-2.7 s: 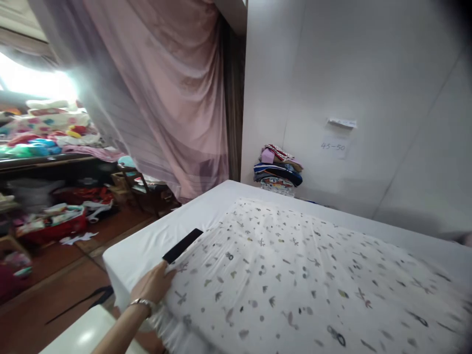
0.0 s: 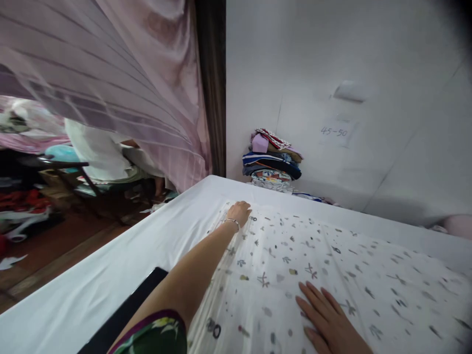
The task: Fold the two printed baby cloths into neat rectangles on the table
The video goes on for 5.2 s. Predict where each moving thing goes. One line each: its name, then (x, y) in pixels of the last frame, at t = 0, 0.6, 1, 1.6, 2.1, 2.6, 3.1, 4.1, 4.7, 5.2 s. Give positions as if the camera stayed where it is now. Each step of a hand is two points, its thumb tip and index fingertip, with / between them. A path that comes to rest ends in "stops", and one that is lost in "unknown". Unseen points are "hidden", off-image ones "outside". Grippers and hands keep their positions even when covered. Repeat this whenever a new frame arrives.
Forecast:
white printed baby cloth: (324, 285) (314, 289) (297, 282) (295, 279) (292, 277) (292, 272) (290, 271) (310, 285) (308, 284) (305, 297)
left hand: (249, 212)/(250, 210) (258, 230)/(258, 229) outside outside (258, 240)/(252, 226) (251, 228)/(245, 217) unknown
right hand: (308, 329)/(294, 300) (289, 215)/(283, 216) (271, 216)/(270, 216) (267, 214)/(270, 214) (271, 201)/(271, 201) (263, 211)/(261, 209) (247, 216)/(250, 209) (288, 215)/(289, 214) (288, 212)/(286, 210) (283, 221)/(282, 214)

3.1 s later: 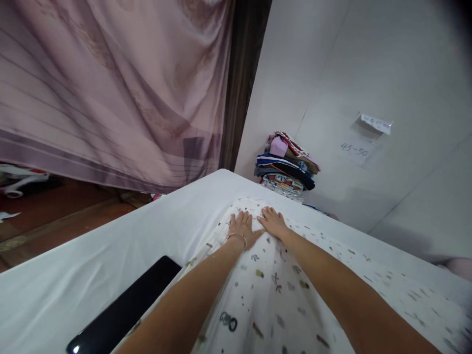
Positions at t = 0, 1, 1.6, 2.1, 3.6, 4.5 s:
white printed baby cloth: (299, 285) (317, 304) (316, 302) (311, 316) (313, 307) (311, 315)
right hand: (259, 217)/(261, 211) (300, 224)/(301, 224) (302, 222)/(299, 219) (296, 230)/(295, 222) (300, 221)/(299, 219) (289, 226)/(289, 221)

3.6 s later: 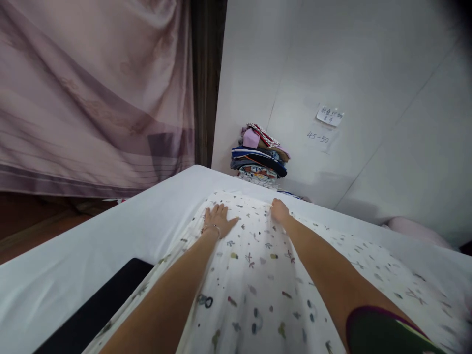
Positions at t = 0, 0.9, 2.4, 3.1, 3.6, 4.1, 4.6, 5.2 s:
white printed baby cloth: (288, 277) (287, 284) (287, 284) (280, 268) (281, 270) (287, 271) (297, 272) (302, 278)
left hand: (237, 217)/(227, 207) (237, 217)/(227, 208) (296, 265)/(285, 242) (285, 262)/(281, 242) (289, 268)/(287, 257) (281, 263)/(281, 249) (284, 268)/(285, 259) (287, 264)/(282, 243)
right hand: (274, 207)/(273, 205) (263, 212)/(264, 208) (324, 258)/(319, 244) (393, 248)/(391, 247) (404, 256)/(404, 258) (417, 258)/(415, 262) (423, 258)/(423, 258) (395, 259)/(395, 251)

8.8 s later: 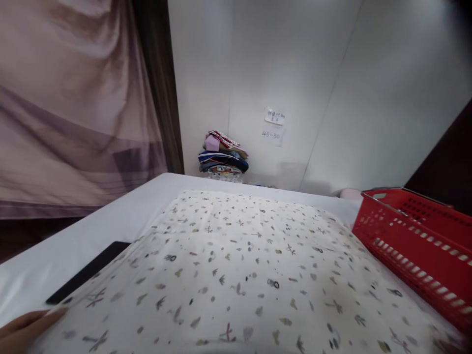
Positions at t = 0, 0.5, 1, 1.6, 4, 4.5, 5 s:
white printed baby cloth: hidden hidden (236, 273) (215, 268) hidden (199, 262) (191, 260)

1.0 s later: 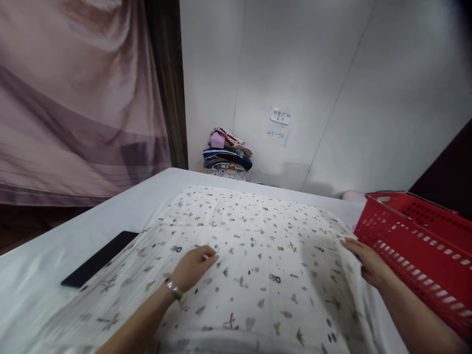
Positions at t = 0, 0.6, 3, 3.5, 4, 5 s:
white printed baby cloth: (240, 265) (215, 260) hidden (199, 254) (190, 252) (185, 260)
left hand: (217, 255)/(215, 259) (161, 245)/(178, 252) unknown
right hand: (329, 236)/(330, 234) (155, 295)/(157, 269) unknown

